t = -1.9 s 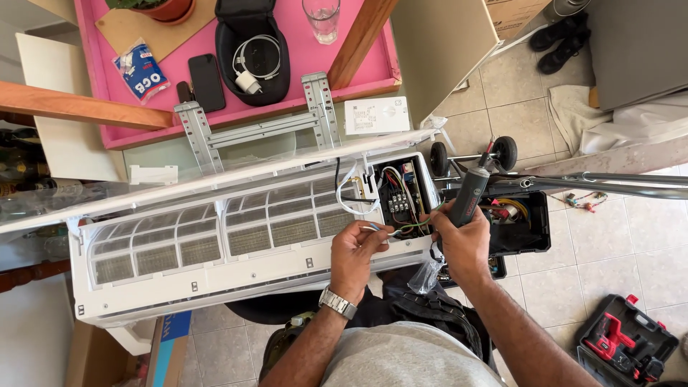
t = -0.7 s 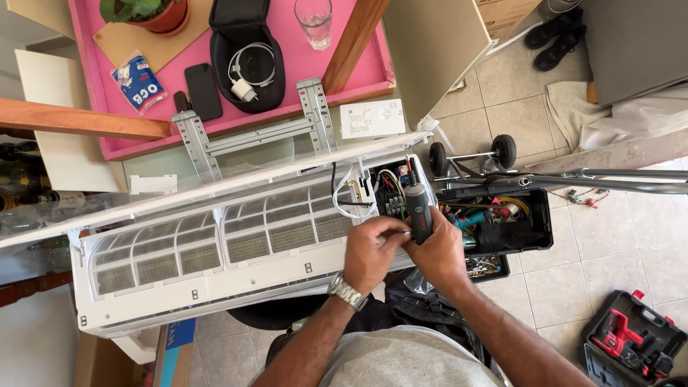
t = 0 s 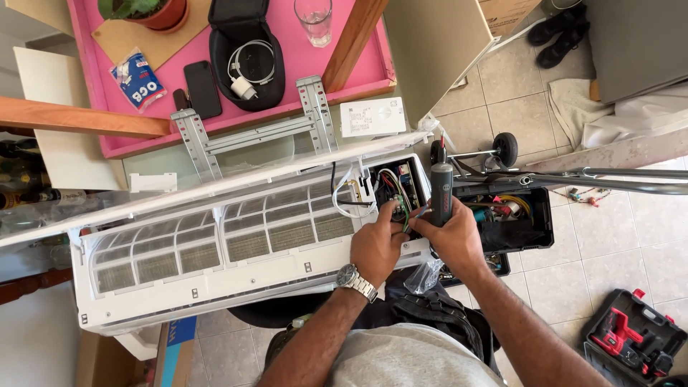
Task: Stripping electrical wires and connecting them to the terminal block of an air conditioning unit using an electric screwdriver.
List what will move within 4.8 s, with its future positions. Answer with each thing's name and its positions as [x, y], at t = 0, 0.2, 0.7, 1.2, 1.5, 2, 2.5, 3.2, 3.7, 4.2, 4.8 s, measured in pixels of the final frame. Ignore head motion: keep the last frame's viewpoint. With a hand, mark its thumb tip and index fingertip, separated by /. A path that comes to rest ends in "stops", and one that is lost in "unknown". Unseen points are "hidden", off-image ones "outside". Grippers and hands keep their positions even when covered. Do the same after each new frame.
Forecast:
dark Bosch electric screwdriver: [442, 192] [439, 195] [443, 195] [442, 193] [430, 195] [417, 209] [416, 207] [421, 213] [418, 207] stops
bundle of colored electrical wires: [406, 218] [404, 221] [397, 231] [395, 244] [392, 248] [384, 243] [377, 258] [383, 259] stops
left hand: [403, 235]/[397, 206] [409, 231]/[397, 217] [402, 242]/[400, 235] [399, 243]/[400, 235] [384, 249]/[399, 242] [395, 217]/[397, 211] [388, 228]/[392, 231] [392, 231]/[397, 231] stops
right hand: [410, 222]/[419, 213] [406, 222]/[417, 218] [414, 217]/[425, 215] [409, 216]/[424, 211] [407, 220]/[414, 213] [396, 233]/[405, 229] [393, 237]/[406, 225] [401, 239]/[411, 232] stops

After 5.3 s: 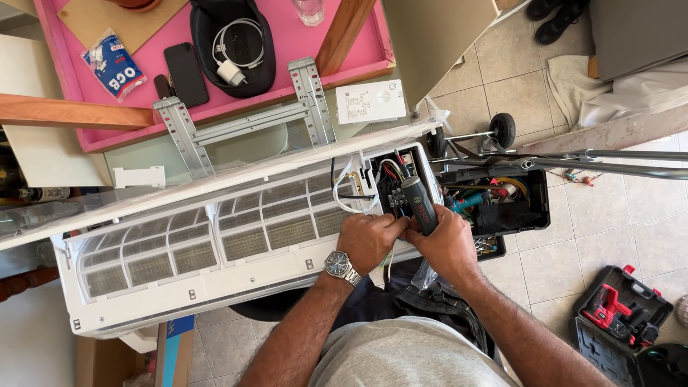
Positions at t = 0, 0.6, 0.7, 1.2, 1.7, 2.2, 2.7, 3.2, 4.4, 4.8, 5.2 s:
dark Bosch electric screwdriver: [419, 204] [413, 201] [415, 200] [410, 201] [414, 201] [425, 207] [445, 209] [417, 219] [389, 213] [370, 214] [369, 214]
bundle of colored electrical wires: [388, 260] [389, 258] [389, 258] [388, 256] [401, 222] [388, 234] [390, 217] stops
left hand: [397, 225]/[401, 226] [397, 224]/[405, 223] [396, 224]/[406, 221] [399, 220]/[395, 219] [397, 218]/[394, 222] [388, 219]/[391, 222] [413, 255]/[406, 236] [405, 252]/[396, 237] [406, 250]/[396, 239] stops
right hand: [404, 235]/[416, 227] [404, 232]/[419, 224] [405, 230]/[419, 222] [401, 229]/[415, 221] [401, 236]/[411, 220] [405, 235]/[417, 223] [449, 230]/[451, 199] [437, 231]/[410, 207] [410, 216]/[413, 220] [392, 215]/[401, 218] [393, 211]/[402, 217]

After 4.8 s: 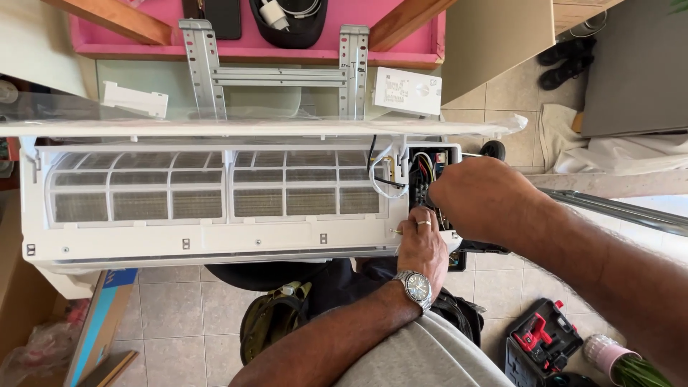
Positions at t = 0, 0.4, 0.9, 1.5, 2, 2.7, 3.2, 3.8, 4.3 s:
dark Bosch electric screwdriver: [430, 199] [430, 198] [445, 204] [507, 250] [485, 235] [482, 228] [500, 223] [493, 227] [460, 198]
bundle of colored electrical wires: [419, 207] [418, 207] [421, 210] [427, 227] [438, 229] [440, 223] [450, 219] [448, 224] [443, 226]
left hand: [432, 246]/[418, 231] [434, 246]/[420, 230] [434, 247]/[419, 232] [393, 256]/[388, 264] [432, 240]/[432, 233] [427, 220]/[425, 221] [434, 219]/[433, 222] [437, 216]/[430, 218] [451, 212]/[445, 214]
right hand: [455, 204]/[462, 210] [460, 201]/[466, 209] [467, 207]/[472, 215] [511, 283]/[490, 254] [450, 262]/[464, 250] [450, 248]/[458, 230] [470, 239]/[482, 221] [469, 256]/[471, 231] [445, 220]/[459, 209]

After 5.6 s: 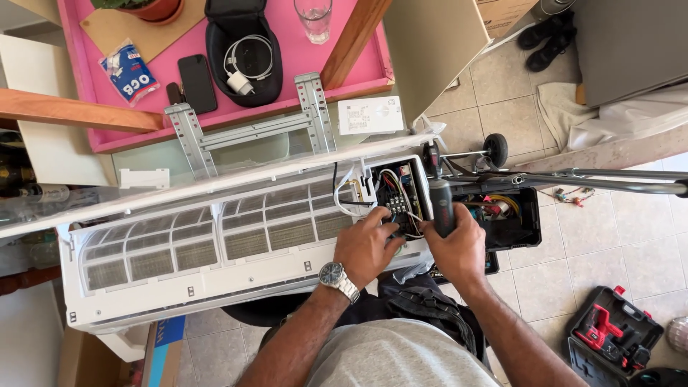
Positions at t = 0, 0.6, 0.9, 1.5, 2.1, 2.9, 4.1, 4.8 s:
dark Bosch electric screwdriver: [442, 206] [436, 217] [462, 220] [466, 218] stops
bundle of colored electrical wires: [409, 229] [417, 227] [408, 224] [407, 220] [405, 218] stops
left hand: [402, 242]/[399, 231] [413, 226]/[411, 227] [414, 235]/[411, 231] [408, 229]/[403, 236] [407, 227]/[402, 234] [402, 225]/[401, 232] stops
right hand: [424, 227]/[439, 222] [411, 235]/[421, 235] [433, 241]/[440, 237] [440, 237]/[451, 234] [438, 233]/[448, 231] [436, 233]/[446, 232] [445, 235]/[458, 226] [445, 236]/[457, 226]

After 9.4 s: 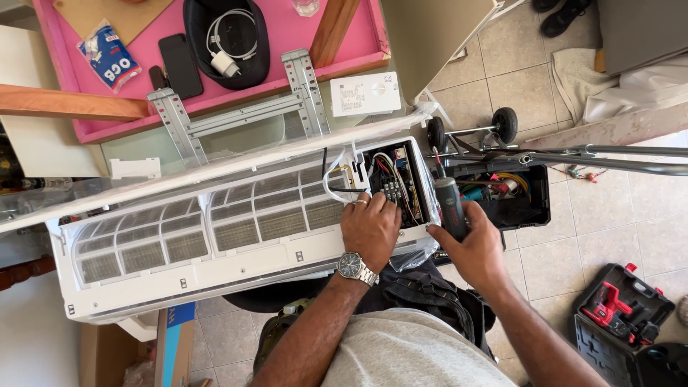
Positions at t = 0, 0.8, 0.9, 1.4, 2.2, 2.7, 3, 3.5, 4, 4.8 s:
dark Bosch electric screwdriver: [450, 207] [437, 206] [436, 206] [443, 218] [409, 208] [402, 205] [372, 190] [358, 179] hidden hidden
left hand: [399, 206]/[390, 214] [398, 209]/[392, 222] [398, 208]/[392, 220] [398, 207]/[390, 220] [397, 209]/[390, 218] [396, 209]/[389, 218] [392, 211]/[387, 219] [389, 212]/[386, 218] [388, 216]/[387, 218] [394, 211]/[390, 219]
right hand: [430, 232]/[449, 216] [418, 228]/[438, 214] [417, 228]/[437, 214] [450, 242]/[447, 207] [422, 222]/[417, 210] [415, 214]/[414, 207] [399, 207]/[402, 208] [379, 188]/[388, 197] [385, 194]/[392, 203] [402, 206]/[406, 211]

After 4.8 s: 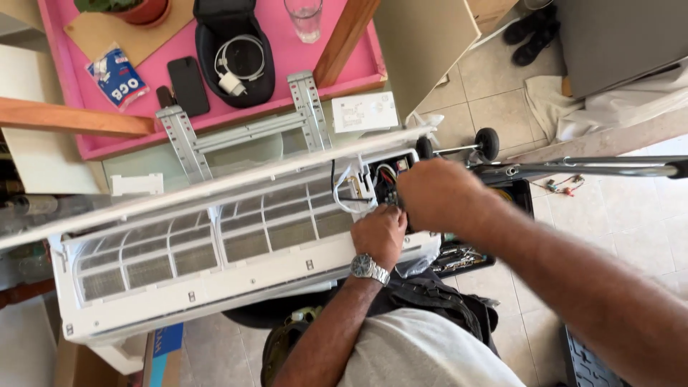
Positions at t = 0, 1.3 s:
left hand: [403, 213]/[398, 221] [474, 280]/[466, 236]
right hand: [417, 202]/[420, 206] [475, 249]/[458, 227]

